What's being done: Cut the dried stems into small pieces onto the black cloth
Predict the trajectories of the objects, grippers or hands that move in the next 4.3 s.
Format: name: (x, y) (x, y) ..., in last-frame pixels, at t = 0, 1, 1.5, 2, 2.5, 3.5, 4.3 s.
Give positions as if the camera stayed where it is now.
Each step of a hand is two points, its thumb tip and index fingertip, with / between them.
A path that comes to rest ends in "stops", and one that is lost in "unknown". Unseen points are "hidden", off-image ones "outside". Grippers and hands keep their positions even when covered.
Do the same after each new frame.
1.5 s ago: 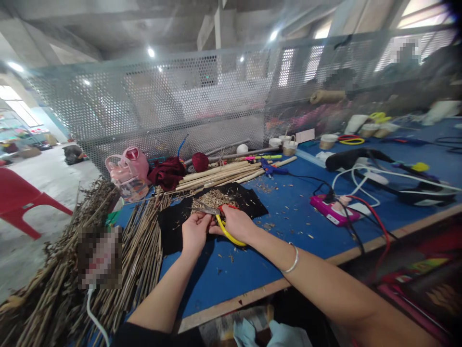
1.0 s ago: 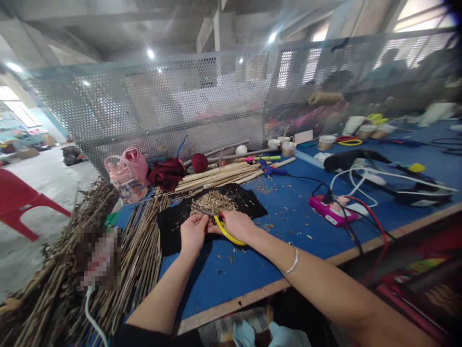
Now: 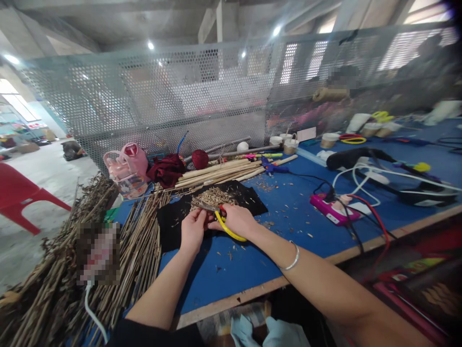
yellow and red handled scissors: (220, 216) (219, 218) (219, 216) (220, 216) (219, 218) (221, 206) (224, 198)
left hand: (207, 210)/(209, 210) (209, 213)/(211, 215) (209, 210)/(210, 214) (207, 210)/(209, 213) (209, 211)/(211, 215) (216, 212)/(217, 220) (217, 216)/(219, 225)
right hand: (210, 227)/(223, 216) (209, 229)/(223, 217) (210, 227)/(225, 218) (210, 226)/(223, 216) (209, 229)/(222, 215) (214, 214)/(223, 212) (212, 209)/(218, 206)

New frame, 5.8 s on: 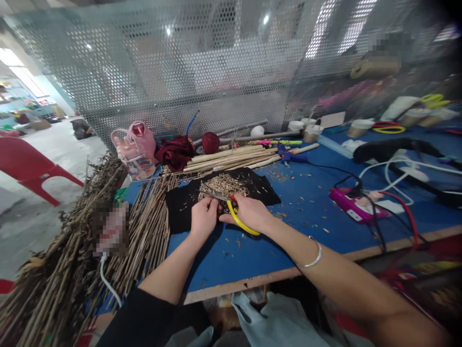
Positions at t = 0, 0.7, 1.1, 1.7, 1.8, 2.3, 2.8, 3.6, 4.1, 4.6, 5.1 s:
yellow and red handled scissors: (232, 206) (232, 208) (233, 201) (231, 206) (231, 206) (230, 207) (229, 188) (229, 197) (224, 202) (224, 204) (233, 187)
short dried stem: (219, 202) (222, 204) (220, 200) (219, 201) (220, 202) (218, 201) (219, 202) (214, 197) (210, 198) (210, 198) hidden
left hand: (217, 199)/(220, 208) (218, 200)/(221, 211) (218, 196)/(221, 203) (219, 196)/(221, 202) (219, 196)/(222, 200) (217, 196)/(220, 206) (222, 201)/(222, 205) (214, 194)/(215, 195) (210, 196)/(214, 199) (209, 197)/(214, 200) (217, 200)/(214, 206)
right hand: (221, 220)/(233, 204) (221, 218)/(236, 207) (223, 214)/(236, 201) (219, 220)/(232, 204) (218, 218)/(231, 204) (219, 218)/(233, 208) (221, 200)/(229, 198) (220, 210)/(230, 198) (215, 218)/(226, 200) (214, 217)/(228, 203) (223, 197)/(234, 194)

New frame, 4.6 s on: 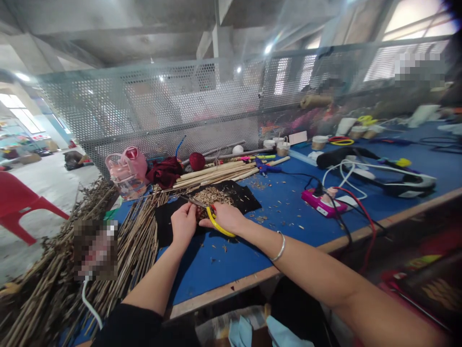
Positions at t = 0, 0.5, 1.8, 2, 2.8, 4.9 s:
yellow and red handled scissors: (209, 212) (217, 196) (221, 194) (221, 194) (220, 192) (255, 197)
long dried stem: hidden hidden (158, 230) (161, 225) (173, 223) (194, 202)
left hand: (195, 205)/(200, 208) (203, 208)/(201, 215) (161, 227)/(160, 228) (159, 234)/(160, 224) (180, 214)/(181, 216) (195, 209)/(193, 211)
right hand: (201, 224)/(214, 212) (208, 205)/(219, 203) (213, 198)/(222, 199) (213, 198)/(222, 199) (213, 195)/(222, 198) (256, 202)/(261, 199)

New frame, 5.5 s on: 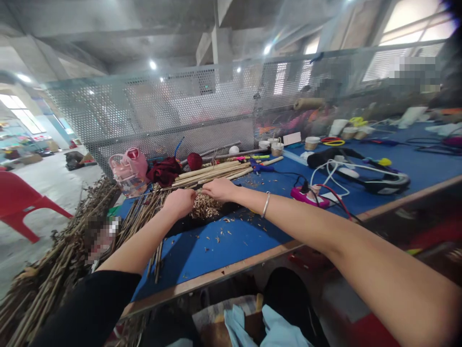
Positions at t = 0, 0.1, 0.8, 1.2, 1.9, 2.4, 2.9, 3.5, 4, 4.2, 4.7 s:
yellow and red handled scissors: (248, 195) (248, 195) (250, 196) (250, 196) (250, 196) (250, 196) (250, 196) (250, 196) (246, 198) (247, 197) (223, 189)
long dried stem: (196, 191) (196, 189) (196, 181) (197, 189) (195, 185) (198, 187) (198, 192) (197, 197) (194, 198) (196, 205) (195, 200)
left hand: (195, 194)/(192, 200) (194, 193)/(192, 198) (192, 185)/(194, 178) (193, 193)/(195, 188) (177, 189)/(178, 189) (171, 201)/(168, 201) (196, 193)/(195, 192) (206, 201)/(203, 197) (197, 195)/(198, 197) stops
right hand: (200, 193)/(205, 195) (199, 191)/(204, 192) (201, 183)/(198, 186) (203, 189)/(201, 192) (209, 184)/(209, 187) (207, 188)/(208, 190) (201, 195)/(204, 198) (217, 184)/(217, 178) (248, 202)/(248, 193) (251, 202)/(250, 193) (218, 197)/(220, 193)

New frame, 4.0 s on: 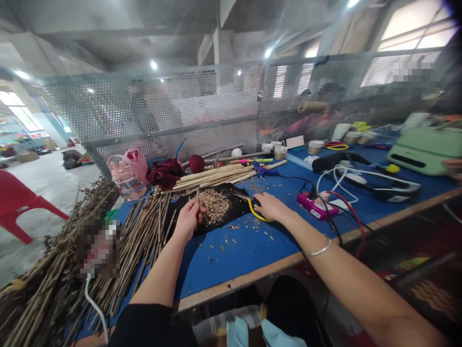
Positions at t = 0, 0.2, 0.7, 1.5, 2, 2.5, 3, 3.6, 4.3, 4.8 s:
yellow and red handled scissors: (252, 203) (252, 203) (230, 195) (224, 203) (225, 206) (225, 209) (220, 208) (218, 208) (216, 212) (216, 212)
long dried stem: (198, 203) (200, 211) (199, 206) (196, 204) (196, 206) (195, 208) (207, 215) stops
left hand: (202, 201)/(202, 202) (205, 203)/(203, 205) (204, 201)/(201, 202) (196, 204)/(200, 199) (196, 207)/(200, 203) (194, 207)/(198, 205) (209, 204)/(207, 204) (213, 208)/(215, 211) (213, 210)/(214, 213) (215, 211)/(215, 215)
right hand: (254, 208)/(253, 199) (257, 208)/(256, 198) (224, 204)/(226, 199) (221, 210)/(217, 209) (218, 197)/(217, 213) (217, 201)/(219, 215) (213, 225)/(214, 200) (208, 225)/(212, 200) (206, 226)/(213, 211) (208, 227)/(214, 209)

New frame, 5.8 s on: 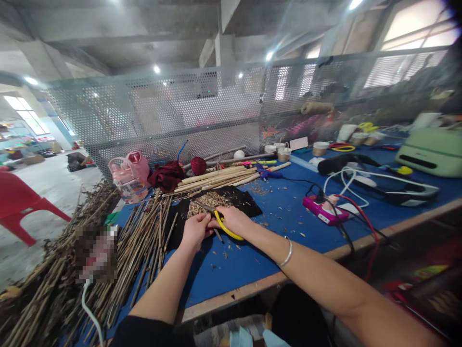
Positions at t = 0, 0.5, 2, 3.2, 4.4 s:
long dried stem: (214, 224) (212, 215) stops
right hand: (209, 226)/(218, 218) (209, 234)/(216, 210) (210, 231)/(218, 206) (209, 228)/(220, 211) (209, 230)/(221, 209)

